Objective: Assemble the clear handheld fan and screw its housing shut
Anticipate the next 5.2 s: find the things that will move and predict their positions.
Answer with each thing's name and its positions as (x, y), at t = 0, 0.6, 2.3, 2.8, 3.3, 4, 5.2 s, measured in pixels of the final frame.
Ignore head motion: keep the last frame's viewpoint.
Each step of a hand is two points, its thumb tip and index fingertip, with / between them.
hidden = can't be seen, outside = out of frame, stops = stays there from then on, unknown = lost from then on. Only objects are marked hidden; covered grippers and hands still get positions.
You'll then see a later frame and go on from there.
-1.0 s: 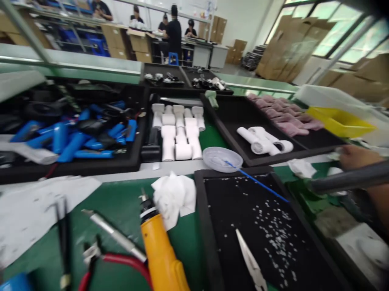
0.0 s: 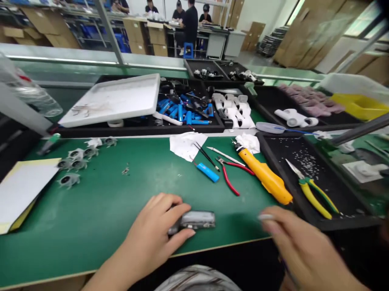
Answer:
white plastic pry tool: hidden (244, 216) (236, 218) (248, 213) (268, 214) (238, 208) (238, 222)

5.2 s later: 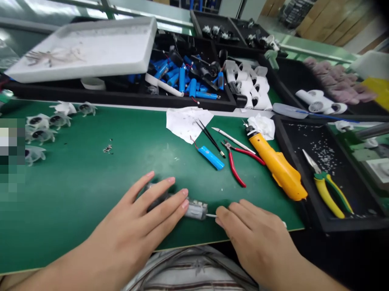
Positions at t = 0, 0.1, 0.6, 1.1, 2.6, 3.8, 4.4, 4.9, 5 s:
clear handheld fan: (181, 206) (180, 206) (180, 204) (156, 194) (190, 244) (186, 244) (175, 264) (163, 218) (162, 208)
white plastic pry tool: (243, 220) (245, 219) (299, 240) (251, 221) (220, 259) (210, 290) outside (186, 229) (182, 219)
left hand: (161, 222)/(189, 208) (160, 220)/(190, 210) (164, 221)/(190, 207) (163, 223)/(167, 192) (205, 278)/(181, 196) (187, 279)/(188, 203) outside/(186, 235) (166, 252)/(180, 184) (165, 240)/(175, 177)
right hand: (225, 219)/(217, 221) (226, 217)/(218, 218) (225, 229)/(216, 221) (179, 224)/(170, 210) outside/(182, 241) outside/(170, 263) unknown

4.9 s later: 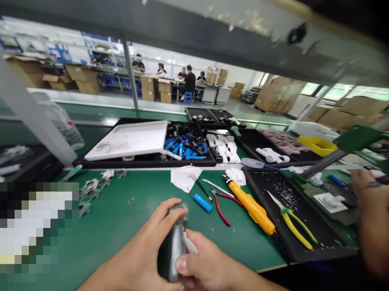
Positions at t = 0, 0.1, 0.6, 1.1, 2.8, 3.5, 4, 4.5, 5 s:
clear handheld fan: (176, 241) (175, 235) (176, 223) (176, 221) (192, 212) (192, 212) (179, 217) (169, 222) (176, 224)
white plastic pry tool: (190, 245) (187, 241) (185, 229) (183, 231) (303, 198) (315, 205) (323, 212) (334, 222) (334, 222)
clear fan front housing shell: hidden hidden hidden hidden (172, 179) (186, 123) hidden hidden hidden
gray cylindrical battery: hidden hidden hidden hidden (180, 239) (180, 239) (180, 239) (180, 239) (197, 229)
left hand: (176, 278)/(186, 213) (175, 270)/(183, 211) (175, 249)/(184, 203) (176, 250)/(188, 207) (171, 201)/(171, 201) (187, 124)/(182, 114) unknown
right hand: (176, 268)/(169, 253) (175, 264)/(170, 249) (175, 250)/(173, 238) (174, 251)/(172, 244) (287, 198)/(292, 194) (307, 204)/(308, 200) (303, 176)/(303, 176) (245, 207)/(236, 202) (194, 243)/(194, 248)

